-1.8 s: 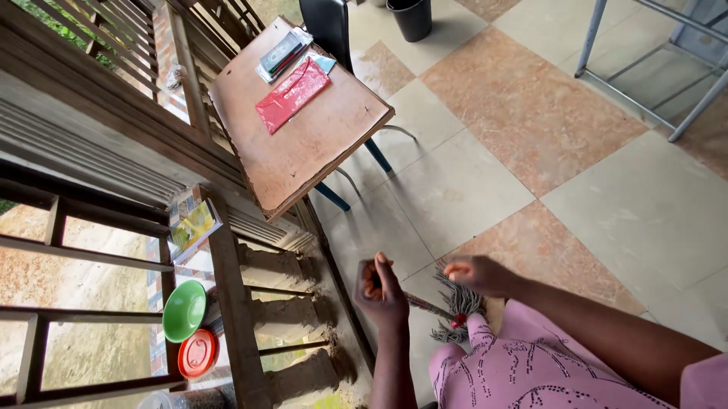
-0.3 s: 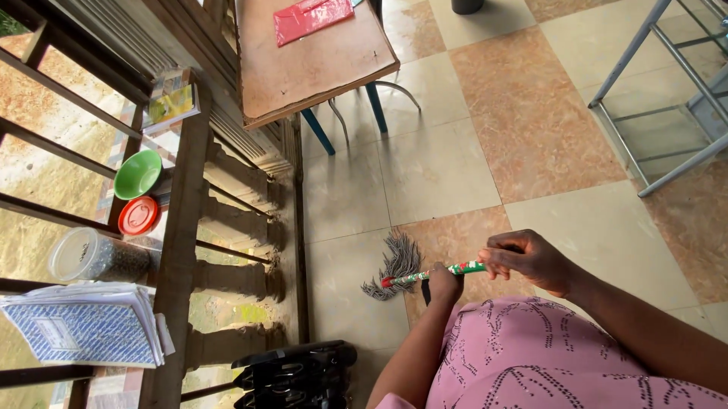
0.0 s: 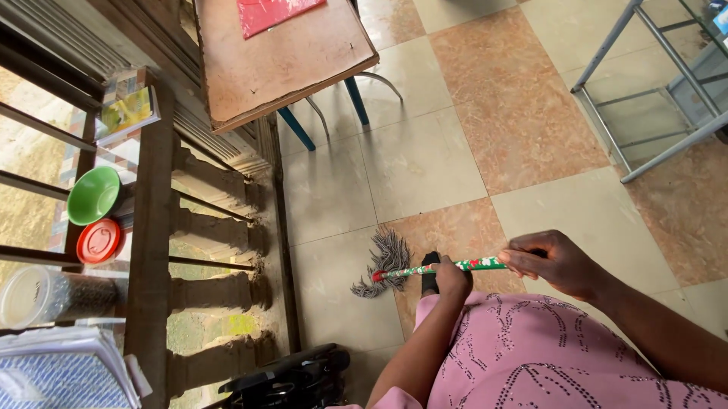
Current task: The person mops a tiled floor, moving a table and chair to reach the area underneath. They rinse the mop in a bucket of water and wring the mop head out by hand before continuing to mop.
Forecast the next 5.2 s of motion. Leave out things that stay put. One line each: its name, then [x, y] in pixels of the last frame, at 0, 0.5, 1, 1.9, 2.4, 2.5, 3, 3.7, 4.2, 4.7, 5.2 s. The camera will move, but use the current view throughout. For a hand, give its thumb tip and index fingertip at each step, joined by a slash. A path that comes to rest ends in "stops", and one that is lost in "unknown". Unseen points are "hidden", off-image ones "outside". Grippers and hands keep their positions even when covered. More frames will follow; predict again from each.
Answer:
string mop with green floral handle: [419, 270] [408, 174] [383, 101] [455, 133] [521, 184] [531, 185] [543, 136] [522, 20] outside [580, 19] [629, 38]
left hand: [463, 266]/[449, 261] [446, 189]/[430, 182] [416, 130]/[397, 123] [511, 129]/[499, 140] [571, 197]/[569, 197] [580, 200]/[579, 197] [585, 168]/[560, 152] [565, 56]/[538, 53] [579, 2]/[558, 14] [653, 22]/[629, 38] [691, 47]/[669, 59]
right hand: [503, 257]/[518, 277] [461, 195]/[475, 193] [403, 112]/[414, 111] [506, 46]/[524, 56] [626, 126]/[638, 147] [639, 141]/[655, 162] [611, 158]/[627, 159] [552, 14]/[561, 11] outside outside outside

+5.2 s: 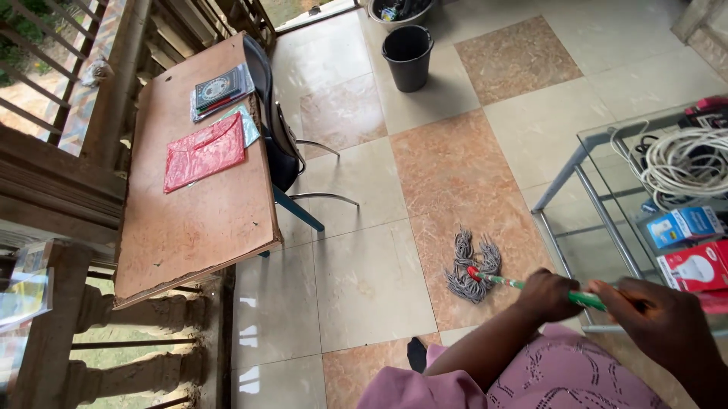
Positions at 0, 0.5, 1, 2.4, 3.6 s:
string mop with green floral handle: [514, 284] [481, 219] [429, 135] [375, 38] [374, 45]
left hand: [590, 299]/[570, 302] [538, 239]/[528, 238] [486, 153]/[472, 160] [406, 40]/[403, 38] [400, 58]/[398, 66]
right hand: [600, 296]/[605, 300] [541, 245]/[567, 253] [458, 151]/[470, 153] [377, 3]/[391, 6] outside

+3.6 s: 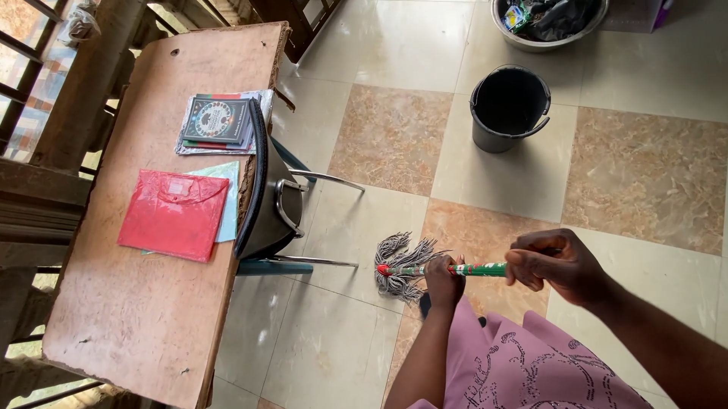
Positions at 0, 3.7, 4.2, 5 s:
string mop with green floral handle: [421, 270] [565, 31] [562, 5] [475, 108]
left hand: [463, 258]/[454, 269] [619, 39]/[599, 53] [560, 56]/[546, 50] [484, 94]/[484, 103]
right hand: [513, 255]/[522, 276] outside/[696, 19] outside [597, 21]/[608, 29]

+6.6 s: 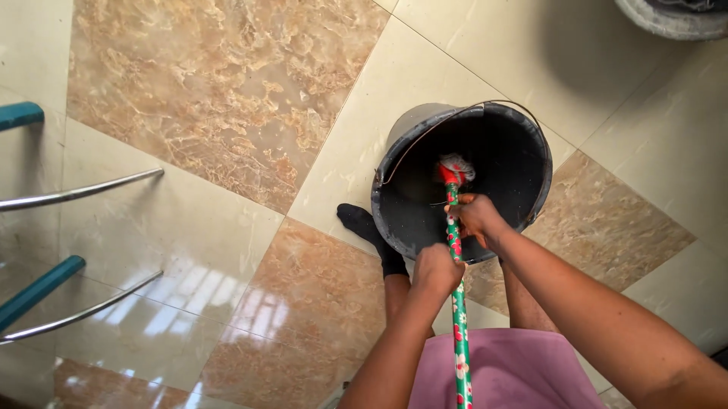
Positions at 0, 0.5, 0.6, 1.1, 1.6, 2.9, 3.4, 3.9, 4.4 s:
string mop with green floral handle: [457, 293] [462, 213] [458, 207] [450, 240] [450, 246] [519, 275] [502, 272] [477, 287] [505, 275]
left hand: [459, 262]/[443, 256] [457, 220]/[456, 218] [449, 207]/[449, 208] [414, 184]/[421, 177] [410, 182]/[418, 174] [486, 213]/[508, 199] [485, 201]/[473, 199] [454, 221]/[487, 213] [495, 208]/[508, 205]
right hand: [448, 205]/[450, 207] [458, 163]/[456, 168] [452, 157]/[449, 161] [446, 188]/[441, 192] [443, 166]/[437, 170] [469, 158]/[466, 152] [432, 166]/[450, 131] [442, 150]/[421, 145] [442, 177]/[447, 169]

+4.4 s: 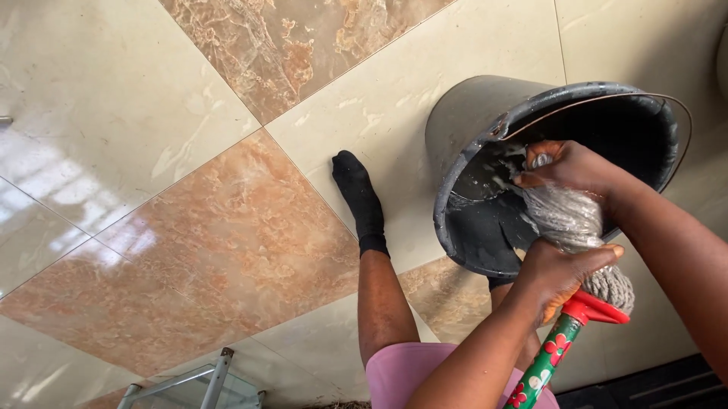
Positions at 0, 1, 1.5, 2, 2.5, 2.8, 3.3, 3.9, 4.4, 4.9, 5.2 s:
string mop with green floral handle: [569, 324] [574, 330] [582, 337] [559, 328] [525, 332] [547, 402] outside hidden hidden hidden hidden
left hand: [612, 249]/[604, 249] [567, 247]/[595, 253] [602, 271]/[616, 270] [602, 252]/[590, 255] [551, 228]/[515, 231] [590, 298]/[531, 284] outside unknown
right hand: [520, 183]/[527, 176] [619, 158]/[559, 155] [554, 197]/[559, 183] [518, 185]/[539, 176] [506, 160]/[512, 160] [536, 222]/[532, 223] unknown

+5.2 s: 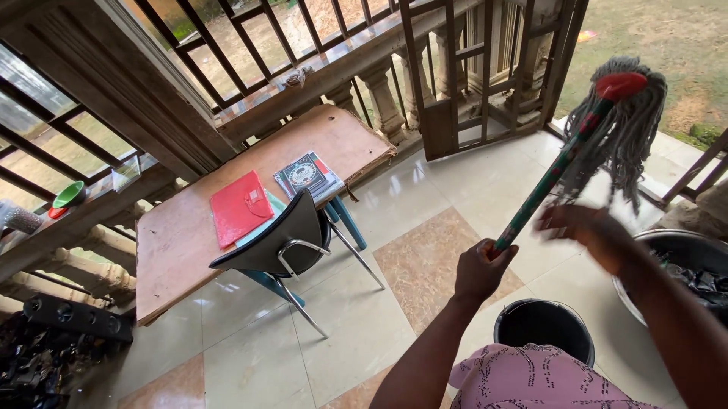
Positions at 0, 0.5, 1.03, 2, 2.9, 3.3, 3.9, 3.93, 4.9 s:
string mop with green floral handle: [546, 184] [533, 173] [529, 216] [501, 264] [473, 268] [482, 258] [475, 181] [475, 178] [472, 158]
left hand: [517, 249]/[500, 261] [544, 195]/[531, 190] [478, 310]/[454, 290] [487, 309]/[476, 314] [455, 286]/[452, 270] [453, 273]/[452, 272] [472, 175]/[466, 173] [473, 172]/[465, 172] [469, 114]/[461, 117]
right hand: [563, 215]/[544, 214] [482, 287]/[474, 280] [510, 240]/[503, 245] [482, 304]/[475, 282] [479, 274]/[474, 265] [455, 280]/[460, 281] [461, 207]/[465, 209] [462, 203]/[466, 205] [441, 200]/[447, 201]

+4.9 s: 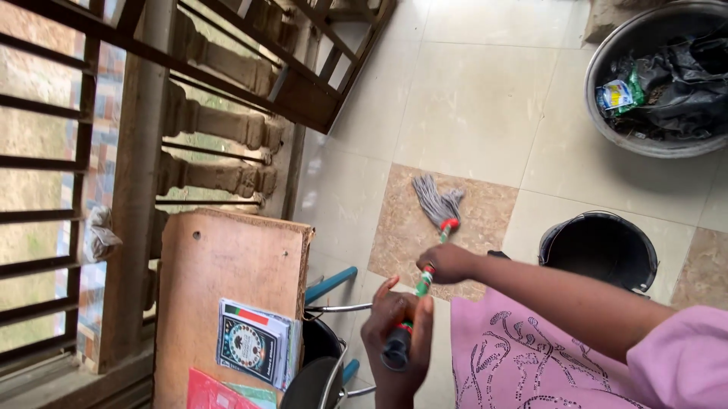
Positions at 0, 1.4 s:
string mop with green floral handle: [437, 248] [338, 78]
left hand: [426, 300]/[418, 318] [293, 99]/[303, 105]
right hand: [426, 279]/[431, 272] [350, 106]/[356, 97]

